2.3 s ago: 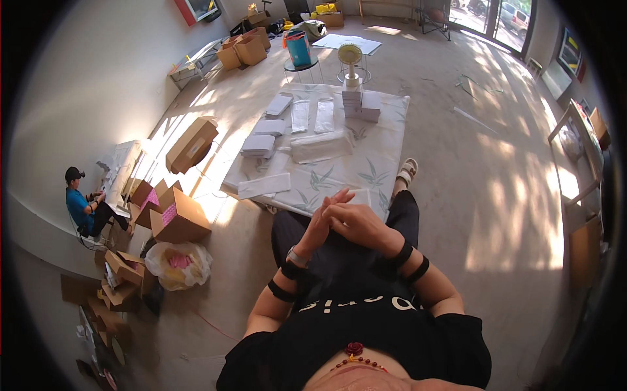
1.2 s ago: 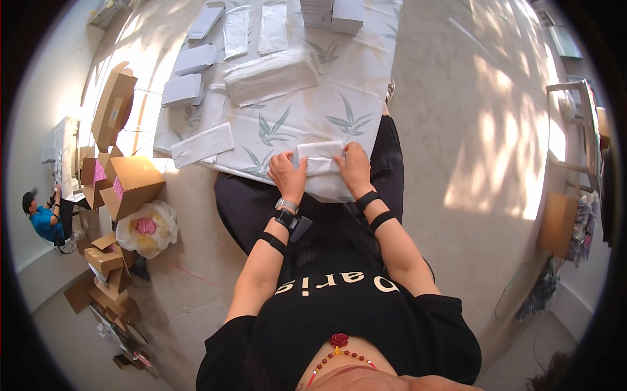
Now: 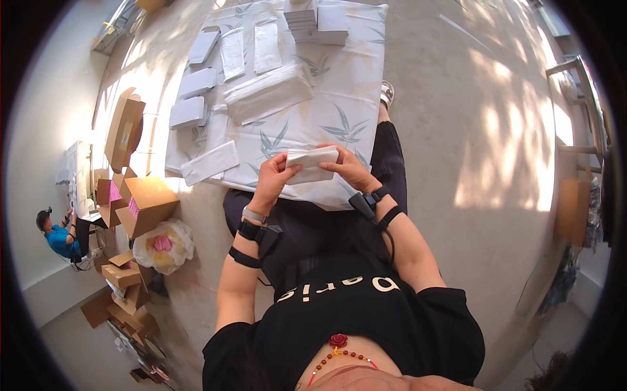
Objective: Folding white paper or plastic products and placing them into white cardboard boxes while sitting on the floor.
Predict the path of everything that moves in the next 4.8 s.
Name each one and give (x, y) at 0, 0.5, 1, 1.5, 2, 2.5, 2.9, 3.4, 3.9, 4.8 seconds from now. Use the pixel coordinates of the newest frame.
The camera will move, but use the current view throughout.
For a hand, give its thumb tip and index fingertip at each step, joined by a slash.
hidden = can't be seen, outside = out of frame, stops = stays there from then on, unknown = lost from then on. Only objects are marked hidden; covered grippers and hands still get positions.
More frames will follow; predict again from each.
folded stack of white plastic bags: (312, 165) (311, 139) (311, 146) (310, 149) (309, 148) (308, 147) (310, 156) (305, 135) (303, 143) (305, 144)
left hand: (300, 166)/(301, 156) (294, 146)/(293, 140) (299, 152)/(295, 142) (297, 153)/(294, 146) (296, 153)/(293, 147) (296, 153)/(293, 149) (295, 155)/(297, 152) (296, 146)/(296, 142) (294, 149)/(290, 143) (290, 154)/(287, 151)
right hand: (320, 164)/(319, 149) (323, 139)/(324, 130) (324, 150)/(319, 137) (325, 151)/(320, 138) (323, 148)/(320, 139) (323, 149)/(321, 140) (323, 149)/(322, 148) (318, 143)/(315, 134) (314, 146)/(312, 136) (318, 148)/(318, 143)

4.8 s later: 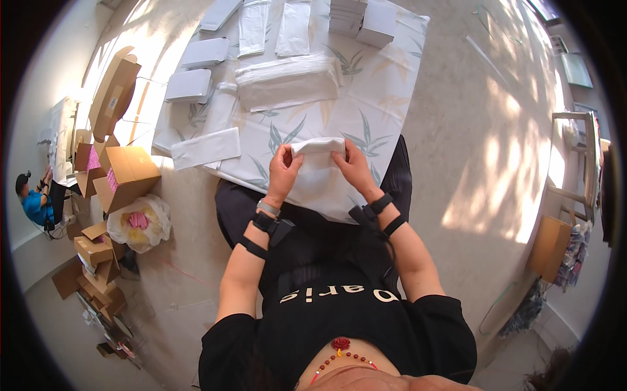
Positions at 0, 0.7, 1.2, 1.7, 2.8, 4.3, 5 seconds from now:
folded stack of white plastic bags: (317, 147) (313, 192) (317, 166) (324, 169) (368, 182) (343, 171) (343, 172)
small white cardboard box: (187, 83) (187, 83) (187, 83) (196, 86) (306, 164) (309, 173) (306, 173)
left hand: (301, 155)/(298, 151) (294, 188)/(301, 182) (244, 144)/(247, 139) (181, 93)/(190, 70) (306, 182)/(302, 144) (310, 188)/(323, 160) (309, 188)/(323, 170)
right hand: (332, 155)/(332, 147) (327, 192)/(321, 184) (331, 171)/(328, 164) (338, 174)/(337, 168) (380, 192)/(377, 185) (357, 177)/(354, 170) (361, 178)/(359, 169)

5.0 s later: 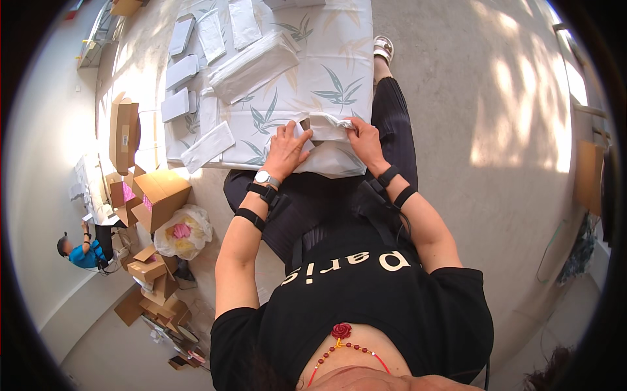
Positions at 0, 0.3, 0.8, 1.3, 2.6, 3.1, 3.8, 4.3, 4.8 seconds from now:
folded stack of white plastic bags: (329, 128) (328, 127) (327, 131) (325, 129) (318, 125) (319, 127) (316, 127) (310, 131) (307, 148)
small white cardboard box: (296, 140) (296, 140) (298, 142) (297, 141) (296, 144) (297, 144) (297, 143) (291, 158) (287, 170)
left hand: (305, 153)/(310, 132) (306, 153)/(309, 134) (306, 153)/(305, 127) (306, 154)/(312, 136) (307, 155)/(300, 123) (307, 155)/(300, 125) (310, 154)/(299, 117) (296, 129)/(295, 126) (293, 144)/(294, 142)
right hand: (349, 129)/(345, 121) (348, 129)/(343, 122) (346, 130)/(342, 124) (343, 123)/(340, 115) (329, 118)/(325, 115) (333, 116)/(330, 113) (327, 117)/(319, 113) (327, 128)/(318, 125) (322, 142)/(313, 138)

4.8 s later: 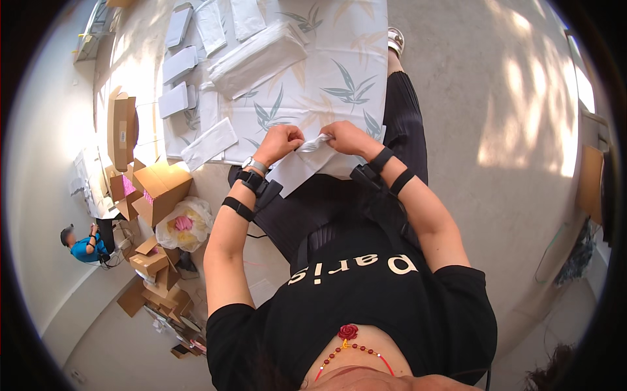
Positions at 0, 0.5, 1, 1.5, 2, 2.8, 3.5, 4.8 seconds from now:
folded stack of white plastic bags: (315, 147) (317, 148) (307, 165) (300, 187) (296, 184) (302, 166) (307, 145) (328, 129)
small white cardboard box: (293, 171) (294, 172) (286, 179) (277, 186) (274, 183) (285, 180) (284, 171) (300, 143)
left hand: (300, 143)/(300, 141) (299, 147)/(300, 144) (290, 158)/(298, 155) (290, 175)/(293, 175) (288, 161)/(293, 163) (293, 156)/(295, 151) (290, 139)/(278, 124) (305, 158)/(315, 135)
right hand: (330, 141)/(321, 136) (331, 145)/(322, 140) (326, 167)/(314, 160) (320, 195)/(307, 185) (317, 198)/(302, 186) (322, 162)/(311, 162) (319, 138)/(316, 128) (342, 119)/(344, 111)

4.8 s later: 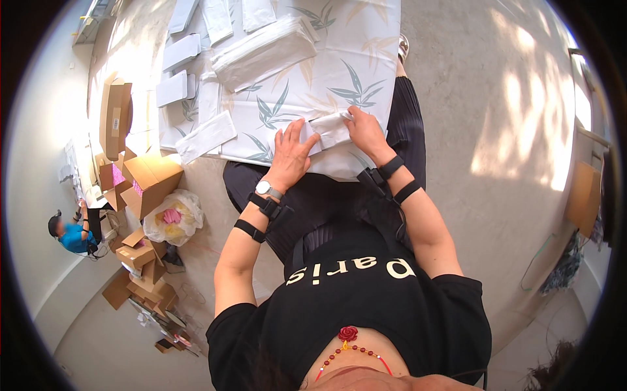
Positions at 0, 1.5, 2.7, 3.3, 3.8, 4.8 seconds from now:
folded stack of white plastic bags: (330, 129) (326, 130) (322, 129) (317, 129) (322, 128) (344, 133)
small white cardboard box: (302, 142) (304, 143) (306, 143) (306, 143) (305, 143) (321, 147)
left hand: (305, 157)/(317, 135) (308, 156)/(312, 126) (307, 156)/(309, 124) (307, 156)/(308, 124) (308, 156)/(309, 123) (322, 159)/(326, 130)
right hand: (346, 121)/(348, 112) (333, 122)/(337, 119) (324, 122)/(329, 119) (312, 119)/(319, 118) (324, 118)/(328, 118) (344, 125)/(350, 120)

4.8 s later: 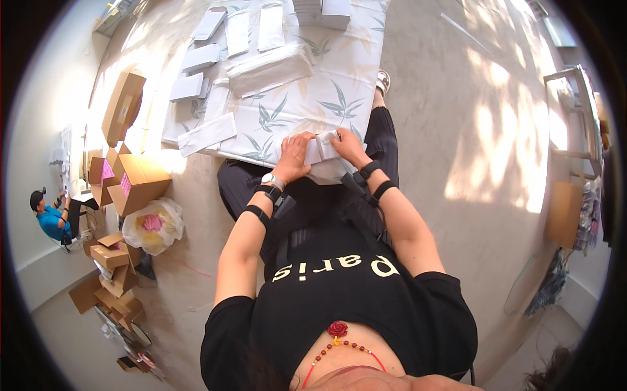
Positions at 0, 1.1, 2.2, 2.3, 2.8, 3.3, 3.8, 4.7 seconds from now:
left hand: (308, 164)/(314, 137) (309, 168)/(300, 135) (314, 163)/(302, 133) (313, 165)/(300, 135) (321, 170)/(326, 143) (324, 167)/(328, 155) (324, 165)/(327, 152) (301, 170)/(294, 139)

